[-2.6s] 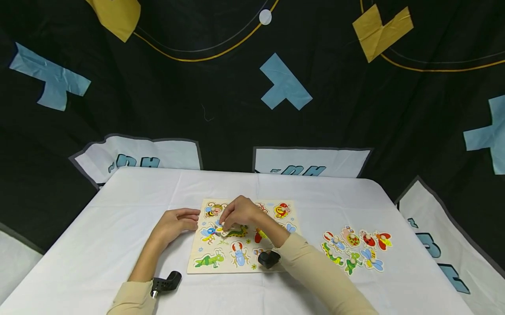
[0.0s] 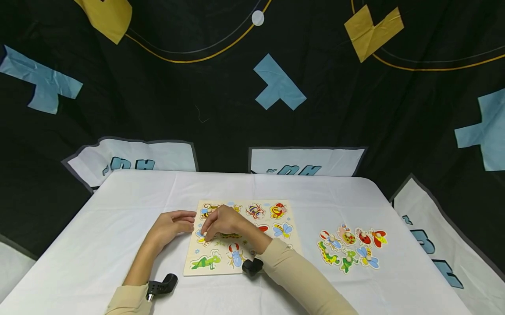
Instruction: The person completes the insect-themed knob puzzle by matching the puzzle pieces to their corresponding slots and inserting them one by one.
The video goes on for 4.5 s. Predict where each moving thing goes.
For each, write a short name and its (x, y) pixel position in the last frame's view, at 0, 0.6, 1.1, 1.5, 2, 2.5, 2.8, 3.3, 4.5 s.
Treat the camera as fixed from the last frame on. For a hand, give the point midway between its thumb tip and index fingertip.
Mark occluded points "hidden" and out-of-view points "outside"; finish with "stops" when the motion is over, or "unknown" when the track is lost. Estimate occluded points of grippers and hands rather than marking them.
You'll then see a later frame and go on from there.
right hand: (198, 235) (198, 235) (199, 235) (200, 234) (208, 230) (227, 223) (240, 217) (260, 211) (299, 224)

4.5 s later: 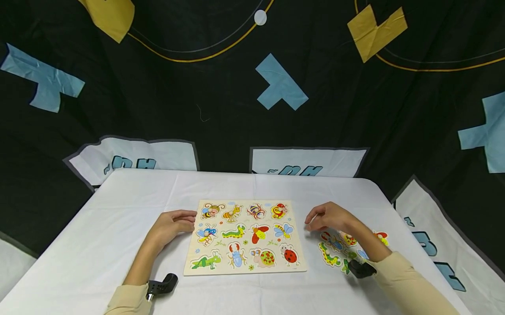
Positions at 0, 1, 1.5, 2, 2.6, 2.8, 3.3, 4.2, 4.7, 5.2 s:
green caterpillar puzzle piece: (327, 255) (327, 255) (329, 256) (329, 257) (329, 257) (329, 257) (329, 257) (326, 255) (319, 247) (315, 242)
right hand: (300, 224) (317, 245) (319, 248) (320, 250) (320, 251) (321, 252) (320, 252) (317, 247) (311, 241) (307, 236)

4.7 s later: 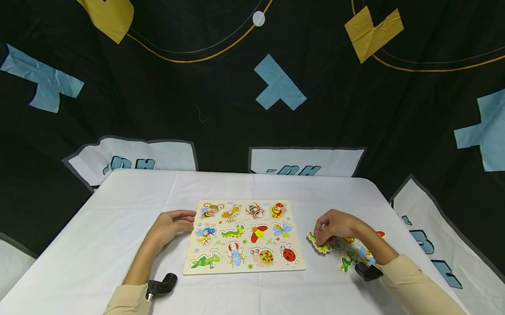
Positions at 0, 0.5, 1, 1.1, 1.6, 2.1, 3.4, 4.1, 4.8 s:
green caterpillar puzzle piece: (317, 244) (313, 240) (308, 235) (306, 234) (294, 230) (283, 229) (256, 226) (244, 228) (233, 232)
right hand: (310, 240) (306, 235) (300, 232) (299, 231) (288, 227) (277, 225) (250, 223) (238, 226) (226, 230)

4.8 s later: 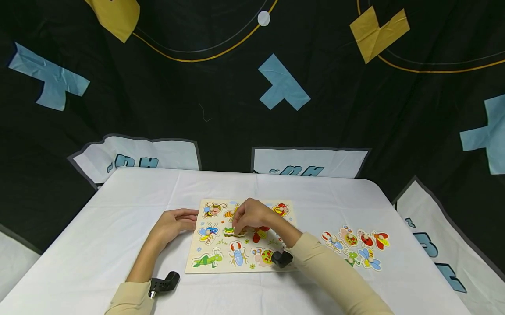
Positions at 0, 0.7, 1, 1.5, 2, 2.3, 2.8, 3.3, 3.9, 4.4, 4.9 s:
right hand: (229, 229) (228, 231) (228, 231) (228, 231) (228, 231) (228, 231) (229, 230) (237, 227) (253, 221) (265, 216) (276, 211)

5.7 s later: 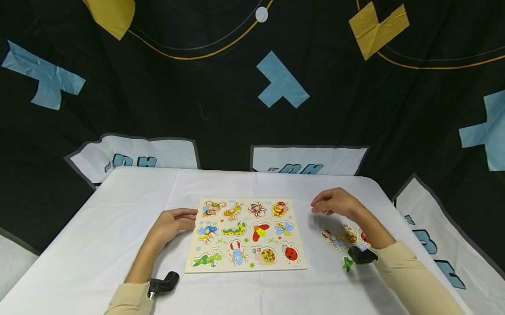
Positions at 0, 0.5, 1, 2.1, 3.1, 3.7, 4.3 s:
right hand: (305, 207) (321, 206) (339, 207) (363, 219) (368, 231) stops

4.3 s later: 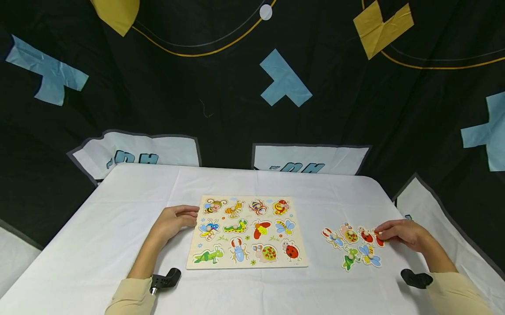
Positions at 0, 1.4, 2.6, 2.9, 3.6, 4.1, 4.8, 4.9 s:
red-winged yellow firefly puzzle piece: (380, 237) (368, 228) (340, 219) (335, 218) (320, 217) (308, 217) (293, 221) (292, 221)
right hand: (369, 232) (360, 222) (331, 215) (326, 214) (311, 213) (300, 213) (286, 216) (284, 216)

